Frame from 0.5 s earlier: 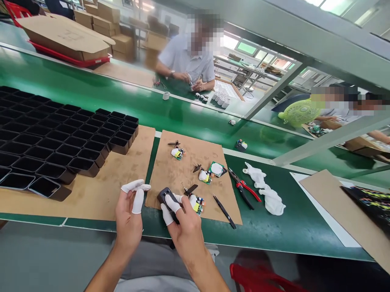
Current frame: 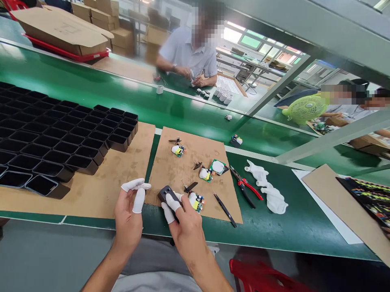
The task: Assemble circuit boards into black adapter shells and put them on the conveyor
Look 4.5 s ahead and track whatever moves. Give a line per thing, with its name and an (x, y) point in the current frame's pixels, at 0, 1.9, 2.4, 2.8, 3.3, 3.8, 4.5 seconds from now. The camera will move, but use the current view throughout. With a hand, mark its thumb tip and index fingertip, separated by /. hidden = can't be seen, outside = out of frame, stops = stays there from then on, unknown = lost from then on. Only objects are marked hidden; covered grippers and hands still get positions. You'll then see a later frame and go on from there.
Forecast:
black adapter with plug cap: (169, 201) (263, 141) (235, 126) stops
green circuit board with plug cap: (236, 141) (236, 141) (236, 141) (206, 121) (247, 114) (235, 170) (209, 191)
black adapter shell: (83, 164) (83, 164) (83, 164) (83, 164) (144, 169) (195, 174) (200, 178)
right hand: (171, 206)/(163, 195) (248, 140)/(253, 133) (207, 134)/(207, 126) (197, 124)/(199, 119) (228, 118)/(220, 124) (230, 186)/(231, 161) (212, 204)/(221, 169)

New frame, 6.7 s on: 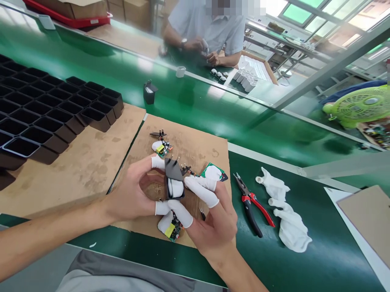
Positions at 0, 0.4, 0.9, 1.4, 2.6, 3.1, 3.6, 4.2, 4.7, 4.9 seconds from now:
green circuit board with plug cap: (175, 187) (176, 186) (180, 192) (177, 193) (182, 206) (183, 207) (186, 203) (180, 196) (182, 202) (209, 205)
black adapter shell: (171, 187) (172, 187) (172, 190) (170, 188) (160, 199) (158, 201) (149, 194) (158, 195) (162, 198) (171, 197)
left hand: (174, 202)/(174, 178) (176, 203)/(175, 176) (173, 199)/(182, 180) (170, 200)/(180, 177) (166, 218)/(176, 193) (163, 222)/(176, 195) (155, 214)/(167, 189) (170, 217)/(183, 185) (171, 234)/(182, 187) (175, 226)/(181, 177)
right hand: (176, 198)/(186, 177) (180, 200)/(169, 190) (180, 192)/(206, 164) (191, 196)/(204, 182) (177, 209)/(187, 205) (178, 208)/(188, 206) (184, 214)/(193, 198) (216, 252)/(228, 181) (166, 232)/(188, 186) (200, 245)/(223, 182)

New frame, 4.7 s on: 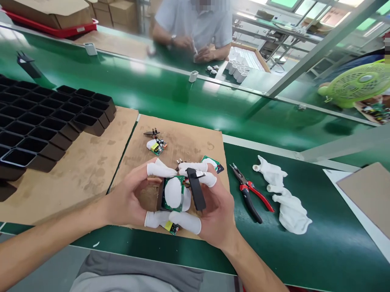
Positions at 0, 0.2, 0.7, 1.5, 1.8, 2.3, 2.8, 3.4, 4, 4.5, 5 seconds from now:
green circuit board with plug cap: (175, 193) (198, 191) (188, 200) (177, 199) (176, 199) (176, 199) (175, 198) (173, 197) (174, 195) (176, 194) (184, 200)
left hand: (169, 225)/(174, 179) (172, 218)/(173, 170) (173, 217)/(174, 177) (173, 210)/(175, 178) (174, 211)/(175, 179) (175, 213)/(177, 180) (174, 213)/(176, 180) (176, 219)/(177, 181) (172, 217)/(176, 181) (176, 218)/(175, 180) (174, 210)/(176, 176)
right hand: (161, 223)/(179, 177) (191, 229)/(209, 169) (192, 258)/(199, 178) (167, 233)/(182, 185) (165, 230)/(178, 183) (165, 231)/(178, 183) (165, 226)/(178, 184) (164, 221)/(173, 184) (184, 202)/(172, 178) (159, 214)/(168, 181) (190, 244)/(200, 181)

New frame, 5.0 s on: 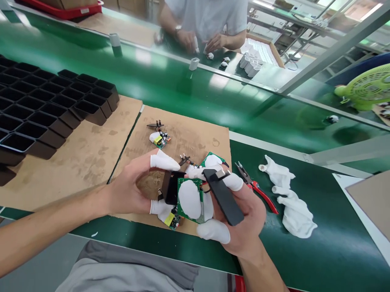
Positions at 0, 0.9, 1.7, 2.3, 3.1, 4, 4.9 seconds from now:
green circuit board with plug cap: (190, 199) (180, 196) (178, 196) (177, 194) (179, 190) (176, 191) (173, 188)
left hand: (176, 207)/(181, 172) (178, 216)/(181, 177) (176, 213)/(183, 175) (178, 215)/(182, 177) (178, 213)/(180, 177) (175, 208)/(179, 178) (169, 202)/(171, 173)
right hand: (195, 247)/(209, 180) (170, 231)/(193, 180) (172, 222)/(188, 180) (167, 223)/(183, 177) (162, 211)/(179, 175) (177, 196)/(184, 180) (188, 214)/(187, 222)

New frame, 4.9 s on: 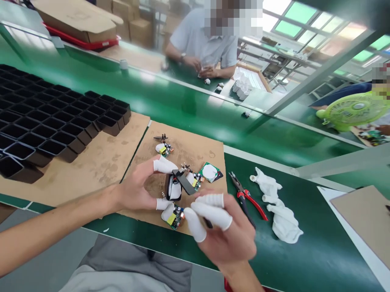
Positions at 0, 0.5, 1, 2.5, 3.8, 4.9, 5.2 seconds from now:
green circuit board with plug cap: (176, 187) (166, 225) (139, 273) (32, 192) (142, 184) (107, 175) (107, 177)
black adapter shell: (171, 187) (156, 227) (128, 283) (22, 227) (144, 209) (127, 203) (124, 204)
black tweezers: (208, 222) (208, 222) (208, 222) (208, 222) (204, 236) (162, 225) (155, 229)
left hand: (172, 200)/(175, 174) (163, 240)/(153, 220) (134, 269)/(111, 281) outside/(16, 219) (158, 228)/(128, 197) (136, 214)/(110, 203) (129, 216)/(109, 200)
right hand: (188, 206)/(188, 207) (158, 246)/(159, 266) outside (32, 230)/(39, 224) (187, 228)/(179, 222) (155, 218)/(138, 225) (141, 218)/(126, 222)

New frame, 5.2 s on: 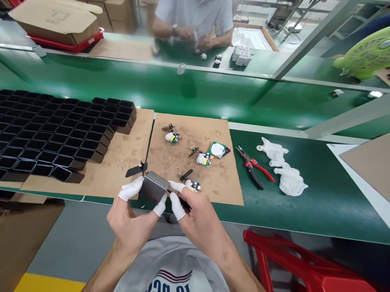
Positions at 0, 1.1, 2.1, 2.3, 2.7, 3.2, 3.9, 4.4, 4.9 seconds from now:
green circuit board with plug cap: (136, 170) (157, 159) (146, 169) (161, 159) (163, 159) (161, 166) (162, 173) (168, 175) (169, 175)
black adapter shell: (154, 187) (157, 177) (157, 169) (163, 166) (163, 167) (159, 170) (160, 177) (166, 179) (166, 179)
black tweezers: (182, 201) (228, 179) (225, 182) stops
left hand: (160, 195)/(143, 186) (168, 188)/(141, 183) (154, 185)/(153, 182) (160, 178)/(149, 166) (160, 175)/(160, 164) (161, 176)/(158, 168) (161, 182)/(155, 178) (164, 188)/(167, 171) (168, 185)/(165, 175)
right hand: (170, 194)/(159, 198) (223, 176)/(222, 169) (160, 177)/(159, 165) (169, 169)/(164, 160) (166, 171)/(162, 164) (162, 168)/(159, 170) (169, 173)/(158, 166) (171, 184)/(163, 171) (175, 183)/(170, 174)

